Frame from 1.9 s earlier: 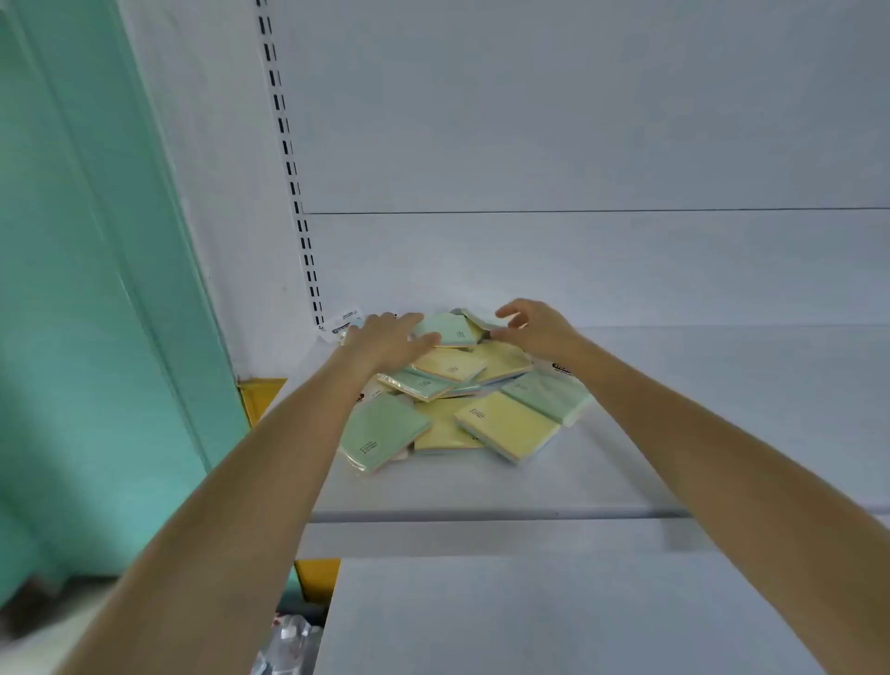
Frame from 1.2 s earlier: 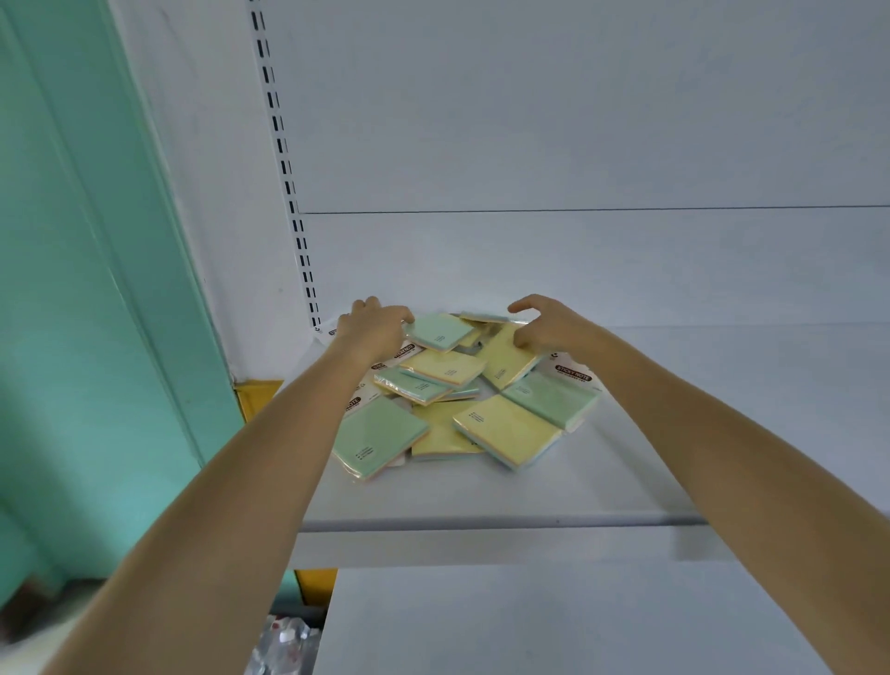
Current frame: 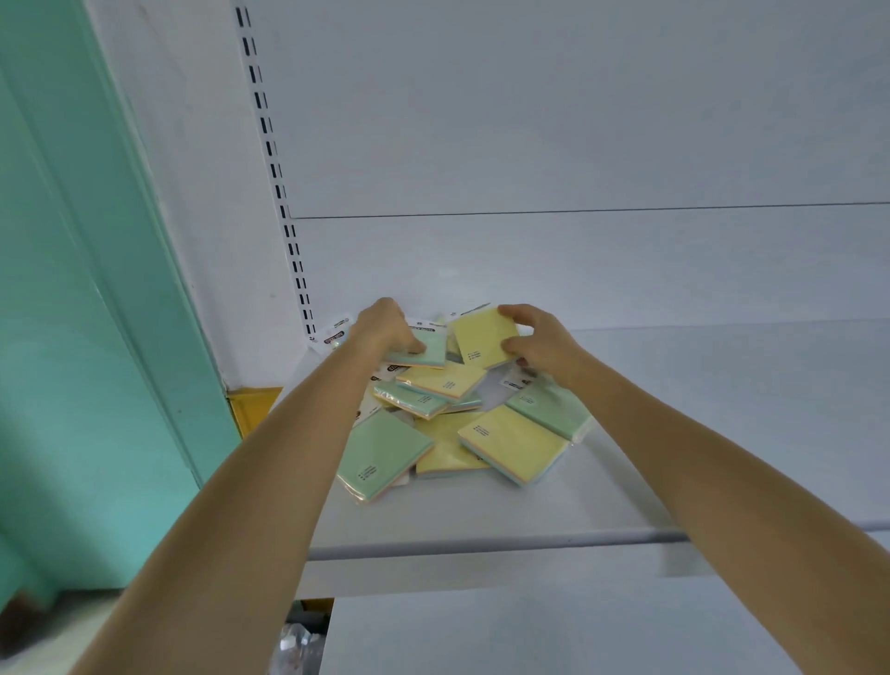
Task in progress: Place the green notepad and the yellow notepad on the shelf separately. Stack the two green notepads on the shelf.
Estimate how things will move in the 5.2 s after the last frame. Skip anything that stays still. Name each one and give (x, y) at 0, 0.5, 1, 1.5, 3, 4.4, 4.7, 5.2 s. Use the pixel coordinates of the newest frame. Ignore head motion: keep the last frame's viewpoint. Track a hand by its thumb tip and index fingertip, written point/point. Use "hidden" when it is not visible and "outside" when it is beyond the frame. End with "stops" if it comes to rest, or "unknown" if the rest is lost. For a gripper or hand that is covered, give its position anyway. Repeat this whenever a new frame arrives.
green notepad: (421, 347) (561, 294) outside outside outside hidden hidden hidden
yellow notepad: (484, 335) (653, 315) outside outside outside hidden hidden hidden
green notepad: (552, 408) (552, 408) (552, 408) hidden hidden (593, 395) (605, 394) (609, 399)
green notepad: hidden hidden hidden hidden hidden hidden (605, 364) (636, 328)
left hand: (423, 344)/(405, 328) (537, 288)/(533, 258) outside/(874, 306) outside outside (594, 422)/(556, 399) (600, 413)/(561, 394) (584, 401)/(563, 397)
right hand: (508, 344)/(500, 307) (691, 332)/(685, 292) outside outside outside (578, 354)/(552, 366) (605, 360)/(587, 354) (656, 309)/(646, 314)

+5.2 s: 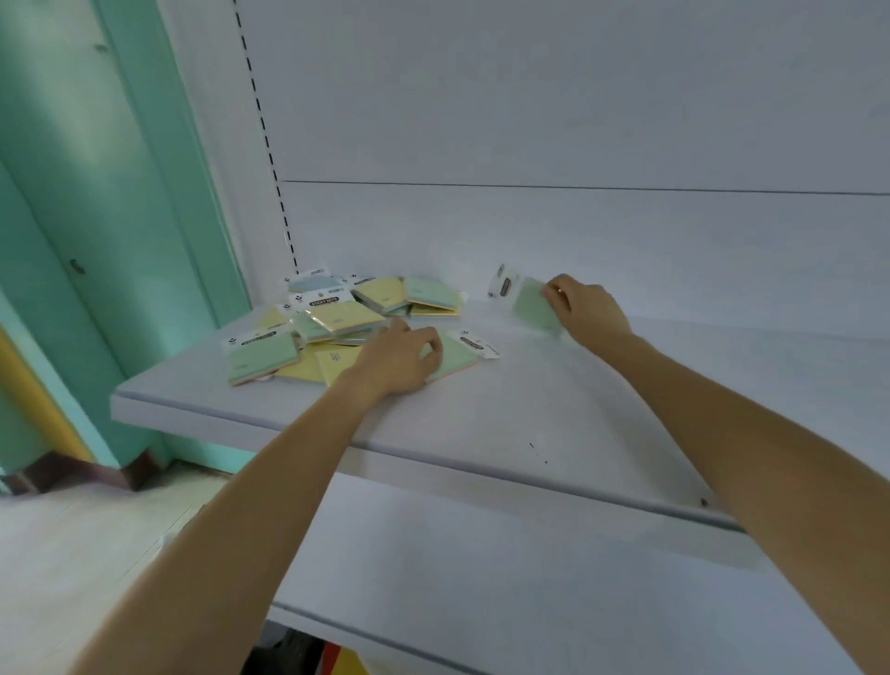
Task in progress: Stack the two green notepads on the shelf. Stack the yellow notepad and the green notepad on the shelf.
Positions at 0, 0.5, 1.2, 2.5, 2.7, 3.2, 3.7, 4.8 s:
green notepad: (452, 353) (498, 359) (754, 344) outside outside outside outside outside
green notepad: (534, 303) (641, 344) outside outside hidden hidden hidden hidden
left hand: (441, 354)/(436, 351) (481, 343)/(492, 324) (746, 342)/(744, 314) outside outside outside (620, 351)/(593, 337) (345, 316)/(312, 289)
right hand: (549, 285)/(552, 292) (682, 338)/(656, 320) outside outside outside outside (708, 345)/(686, 316) (417, 293)/(434, 282)

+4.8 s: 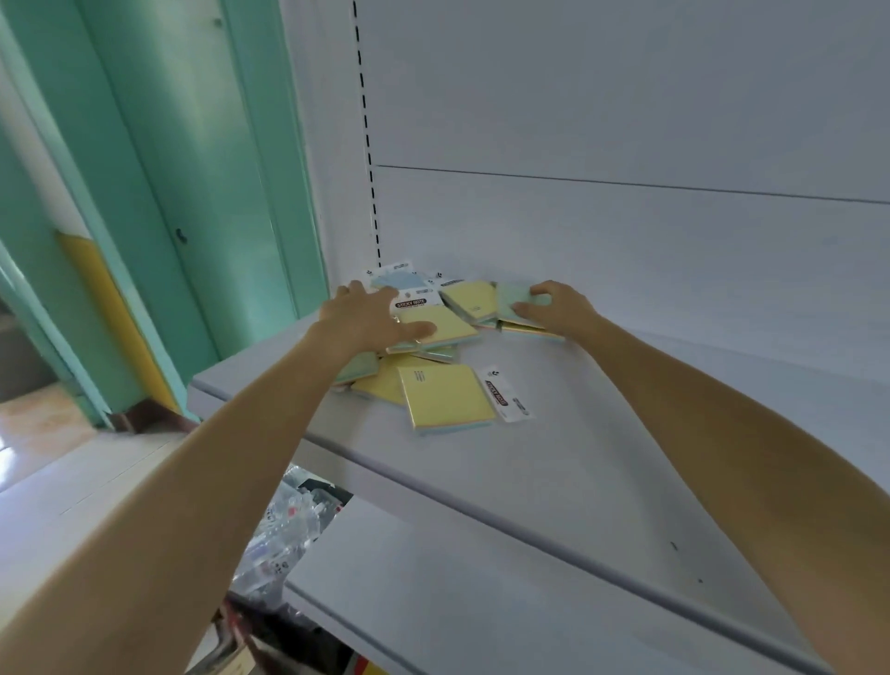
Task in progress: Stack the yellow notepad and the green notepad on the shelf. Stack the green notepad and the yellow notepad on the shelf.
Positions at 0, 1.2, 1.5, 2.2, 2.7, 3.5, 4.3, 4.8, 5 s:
yellow notepad: (437, 324) (813, 383) outside outside outside outside outside stops
green notepad: (519, 302) outside outside outside outside stops
left hand: (433, 327)/(397, 290) (770, 378)/(771, 317) outside outside outside outside outside (445, 382)/(428, 348) (365, 367)/(355, 340)
right hand: (512, 304)/(531, 292) outside outside outside outside outside outside (592, 470)/(567, 419) (479, 428)/(462, 377)

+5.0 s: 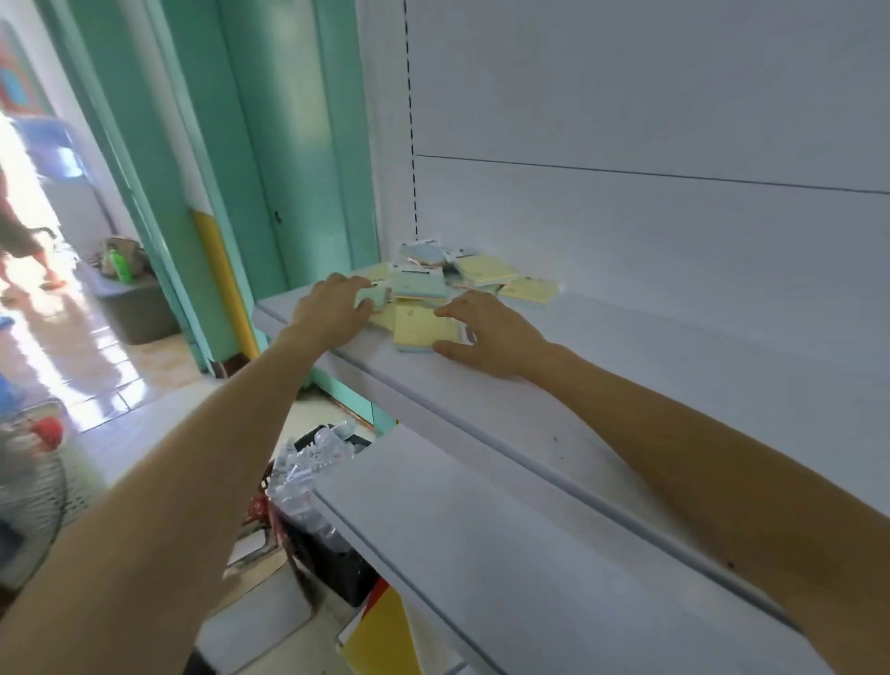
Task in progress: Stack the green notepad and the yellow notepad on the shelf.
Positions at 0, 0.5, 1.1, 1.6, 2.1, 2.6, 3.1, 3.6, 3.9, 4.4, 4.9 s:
green notepad: (417, 283) (417, 283) (417, 283) (435, 284) (446, 283) (662, 346) outside outside outside outside outside
yellow notepad: (424, 326) (454, 320) (477, 321) (480, 319) (523, 332) outside outside hidden hidden outside outside
left hand: (368, 300)/(366, 282) (383, 285)/(387, 284) (405, 311)/(410, 291) (425, 293)/(416, 276) (423, 292)/(429, 263) (617, 337)/(650, 305) outside outside outside outside outside
right hand: (438, 348)/(436, 313) (452, 322)/(458, 332) (454, 334)/(477, 304) (463, 318)/(496, 292) (540, 331)/(530, 309) outside unknown

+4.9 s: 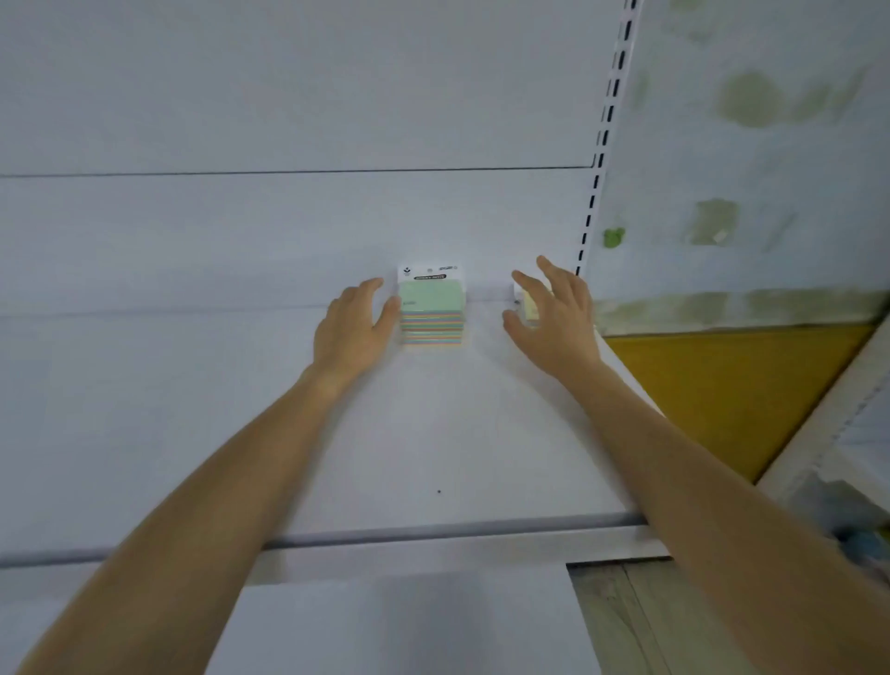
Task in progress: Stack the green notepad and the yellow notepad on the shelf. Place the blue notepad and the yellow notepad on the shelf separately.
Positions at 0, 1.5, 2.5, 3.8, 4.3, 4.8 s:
blue notepad: outside outside outside (288, 327) (305, 326) (318, 323)
yellow notepad: hidden outside outside (308, 317) (517, 262) (540, 301)
left hand: (394, 297)/(378, 278) outside outside (254, 332)/(278, 324) (287, 331)/(284, 318) (307, 308)/(302, 293)
right hand: (506, 311)/(515, 277) outside outside (361, 324)/(353, 280) (554, 270)/(551, 243) (563, 295)/(563, 302)

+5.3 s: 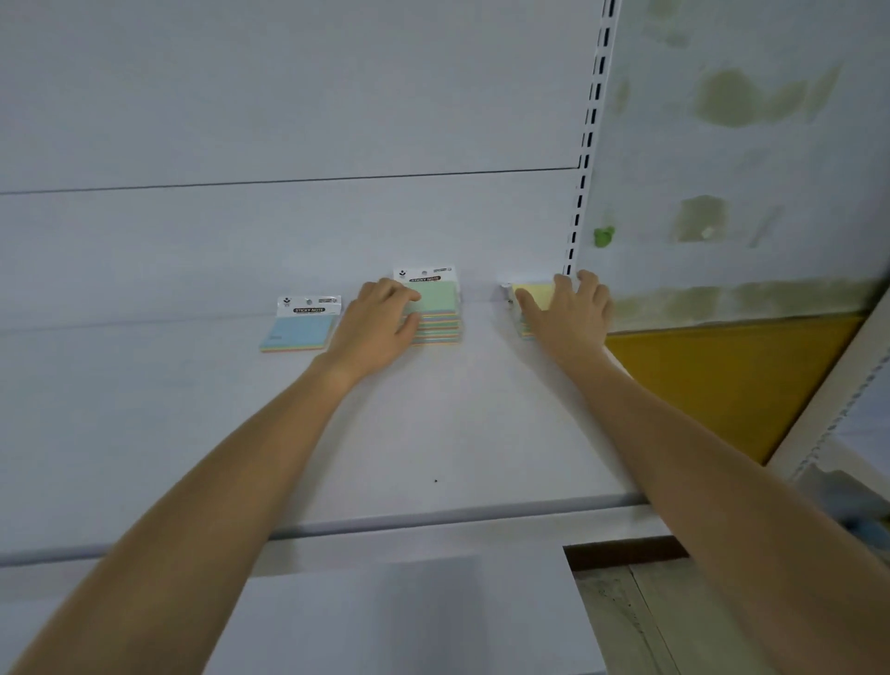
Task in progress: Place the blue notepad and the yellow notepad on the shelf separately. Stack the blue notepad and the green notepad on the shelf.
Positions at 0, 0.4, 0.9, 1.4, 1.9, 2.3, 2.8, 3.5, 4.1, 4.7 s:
blue notepad: outside outside outside outside outside outside outside (50, 339) (276, 316) (302, 324)
green notepad: outside outside outside outside outside outside outside (146, 377) (370, 335) (430, 276)
left hand: (412, 316)/(412, 297) (321, 350)/(325, 332) outside outside outside outside outside (19, 342)/(43, 310) (259, 317)/(257, 296) (285, 325)/(283, 319)
right hand: (524, 292)/(561, 282) (354, 281)/(357, 247) outside outside outside outside outside (157, 386)/(169, 346) (397, 345)/(393, 307) (462, 279)/(452, 257)

